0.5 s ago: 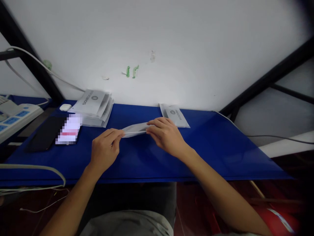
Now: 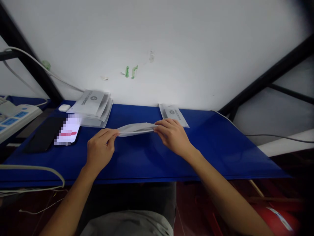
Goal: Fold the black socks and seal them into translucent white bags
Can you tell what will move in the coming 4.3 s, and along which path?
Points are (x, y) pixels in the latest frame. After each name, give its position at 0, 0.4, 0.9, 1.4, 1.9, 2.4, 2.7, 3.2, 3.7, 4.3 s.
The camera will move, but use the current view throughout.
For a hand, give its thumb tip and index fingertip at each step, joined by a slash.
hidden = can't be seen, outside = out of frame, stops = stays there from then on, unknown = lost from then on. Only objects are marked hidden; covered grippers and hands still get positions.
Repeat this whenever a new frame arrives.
translucent white ROCKBROS bag with black socks: (136, 129) (136, 130) (136, 132) (136, 132) (137, 133) (136, 133) (135, 133) (136, 133) (137, 133) (136, 137)
left hand: (115, 132)/(119, 133) (115, 138)/(116, 136) (125, 143)/(123, 132) (120, 141)/(119, 134) (119, 141)/(119, 134) (115, 137)/(114, 135) (115, 138)/(114, 138) (114, 137)/(114, 139) (119, 136)/(115, 131) (115, 132)/(115, 134)
right hand: (157, 129)/(153, 131) (158, 138)/(156, 137) (149, 141)/(148, 132) (154, 136)/(154, 136) (154, 133)/(154, 134) (154, 134)/(155, 134) (155, 145)/(155, 147) (157, 145)/(155, 146) (156, 134)/(155, 127) (159, 134)/(157, 135)

